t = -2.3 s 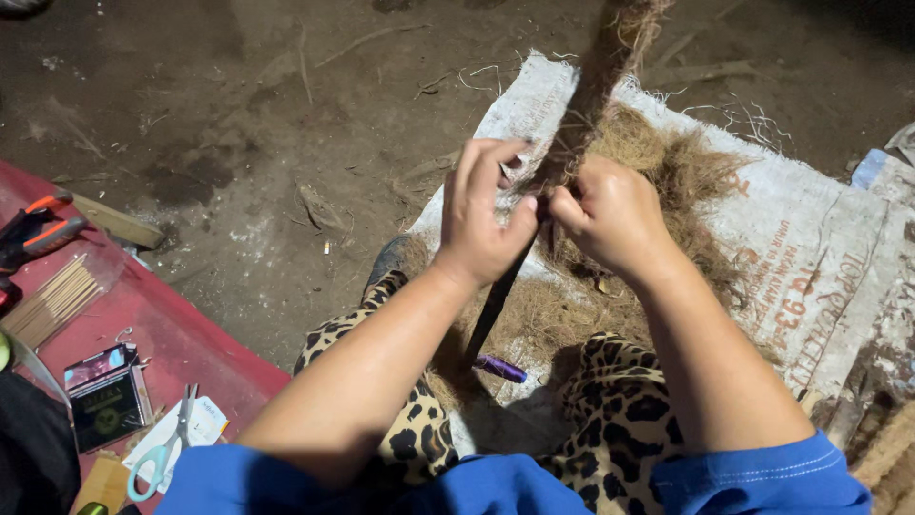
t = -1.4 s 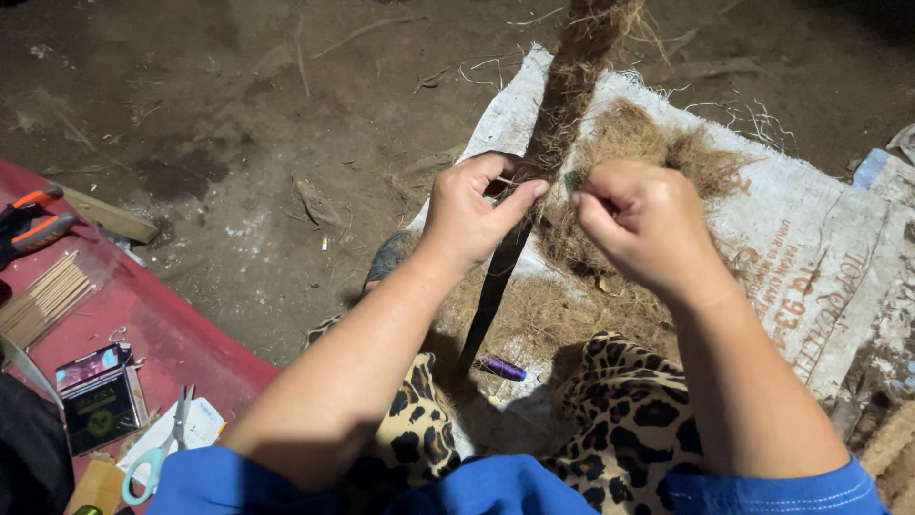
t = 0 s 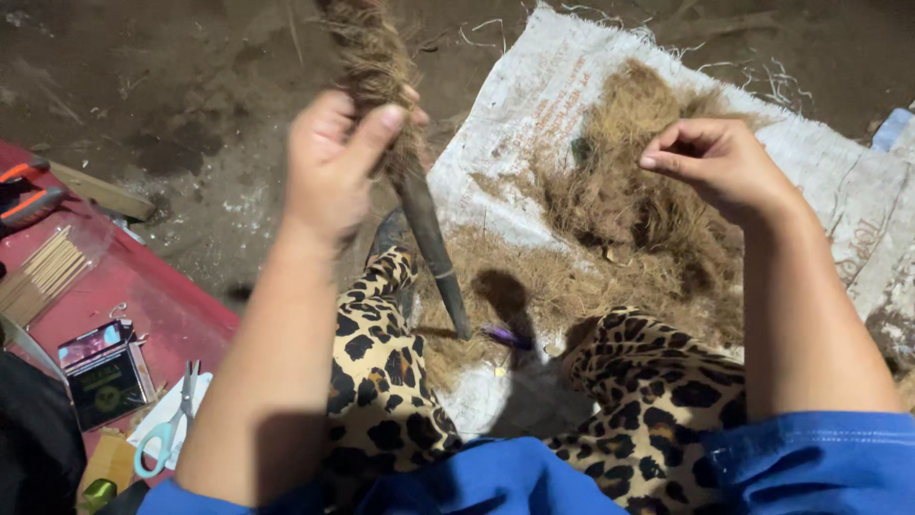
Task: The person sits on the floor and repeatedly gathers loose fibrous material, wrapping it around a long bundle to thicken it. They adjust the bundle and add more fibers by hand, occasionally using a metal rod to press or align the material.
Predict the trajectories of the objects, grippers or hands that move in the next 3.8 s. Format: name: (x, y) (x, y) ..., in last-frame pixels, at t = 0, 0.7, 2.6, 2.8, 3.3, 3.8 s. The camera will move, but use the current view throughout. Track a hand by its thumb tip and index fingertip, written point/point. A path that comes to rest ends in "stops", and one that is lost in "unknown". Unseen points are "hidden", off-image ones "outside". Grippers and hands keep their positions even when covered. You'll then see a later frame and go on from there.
fiber-wrapped wooden pole: (400, 154) (277, 114) (302, 91) (291, 75) (433, 85) (439, 95)
handful of brown coconut fiber: hidden (543, 265) (589, 165) (675, 132) (669, 221) hidden
left hand: (393, 113)/(403, 103) (203, 69)/(215, 47) (255, 96)/(247, 109) (253, 82)/(248, 105) (359, 65)/(355, 93) (376, 71)/(364, 96)
right hand: (647, 157)/(643, 156) (526, 294)/(533, 291) (594, 182)/(599, 172) (658, 140)/(690, 126) (676, 216)/(650, 209) (508, 360)/(513, 340)

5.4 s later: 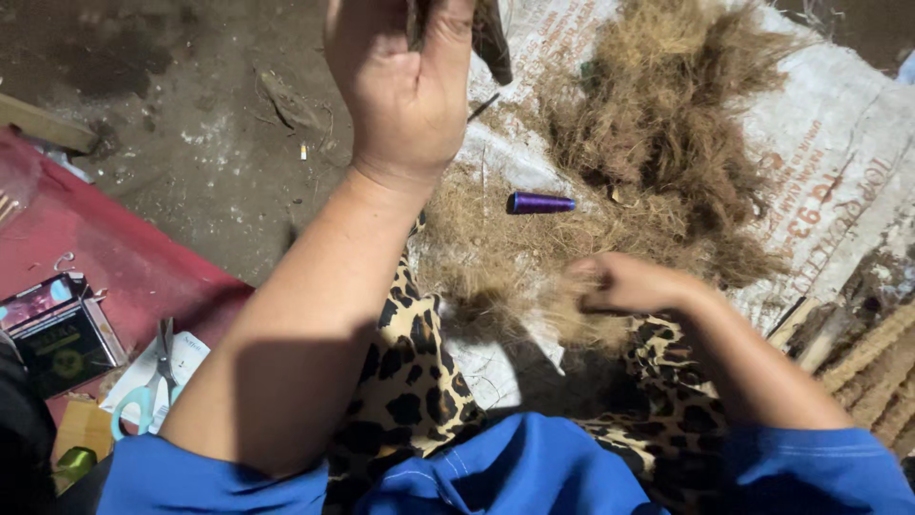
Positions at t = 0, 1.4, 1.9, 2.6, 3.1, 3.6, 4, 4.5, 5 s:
fiber-wrapped wooden pole: hidden (548, 67) (548, 77) (537, 86) (522, 83) (524, 82) (535, 94) (522, 97) (506, 80)
handful of brown coconut fiber: (569, 303) (633, 73) (595, 70) (611, 69) outside outside (605, 73) (692, 1) (656, 66)
right hand: (582, 306)/(562, 273) (653, 90)/(654, 26) (568, 86)/(563, 26) (588, 105)/(575, 65) (709, 36)/outside (740, 3)/outside (560, 92)/(568, 59) (697, 28)/outside (670, 101)/(667, 34)

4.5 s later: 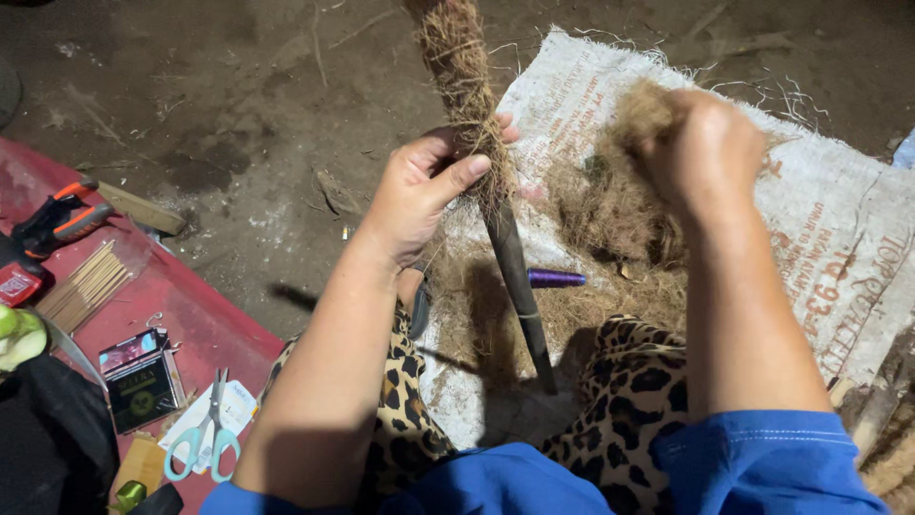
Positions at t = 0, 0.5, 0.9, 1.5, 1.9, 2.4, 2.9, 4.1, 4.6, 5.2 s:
fiber-wrapped wooden pole: (490, 186) (478, 175) (481, 173) (480, 173) (459, 157) (414, 126) (365, 113) (492, 179) (480, 181) (477, 177)
handful of brown coconut fiber: (643, 114) (621, 162) (560, 189) (650, 183) (650, 224) (568, 330) (668, 295) (770, 124) (696, 136) (635, 169)
left hand: (487, 164)/(499, 129) (473, 139)/(477, 110) (476, 143)/(483, 117) (477, 163)/(488, 139) (449, 134)/(459, 105) (363, 75)/(363, 47) (283, 63)/(280, 53) (471, 246)/(502, 220) (485, 152)/(495, 123) (474, 138)/(476, 120)
right hand: (651, 133)/(660, 112) (634, 188)/(626, 138) (512, 202)/(518, 173) (612, 206)/(612, 206) (622, 241)/(612, 246) (555, 324)/(564, 326) (655, 278)/(666, 293) (802, 89)/(813, 87) (709, 133)/(729, 108) (656, 195)/(648, 155)

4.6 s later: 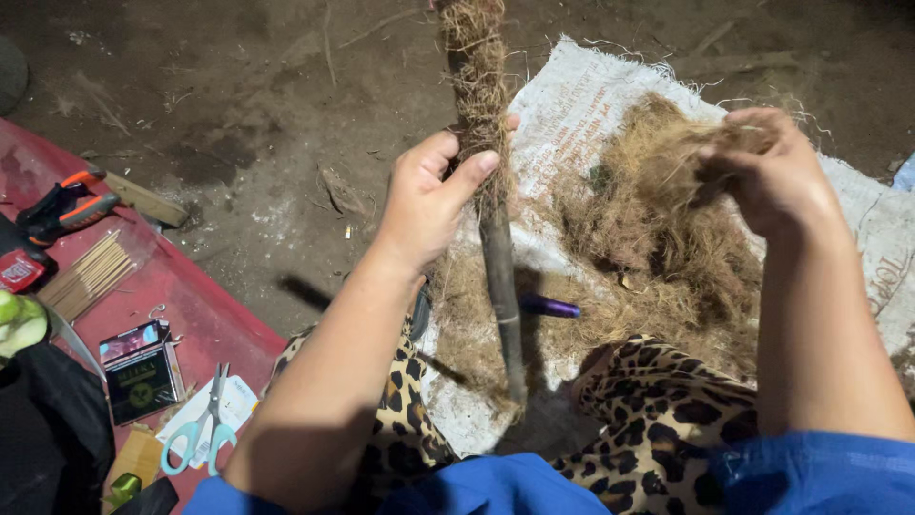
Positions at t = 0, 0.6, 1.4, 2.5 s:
fiber-wrapped wooden pole: (489, 186) (486, 181) (417, 161) (413, 157)
handful of brown coconut fiber: (701, 150) (639, 180) (855, 191) (830, 135)
left hand: (495, 158)/(506, 129) (485, 143)/(487, 125) (393, 104)/(388, 76) (389, 99)/(385, 64)
right hand: (713, 148)/(734, 124) (659, 207)/(653, 167) (835, 182)/(835, 173) (810, 146)/(830, 106)

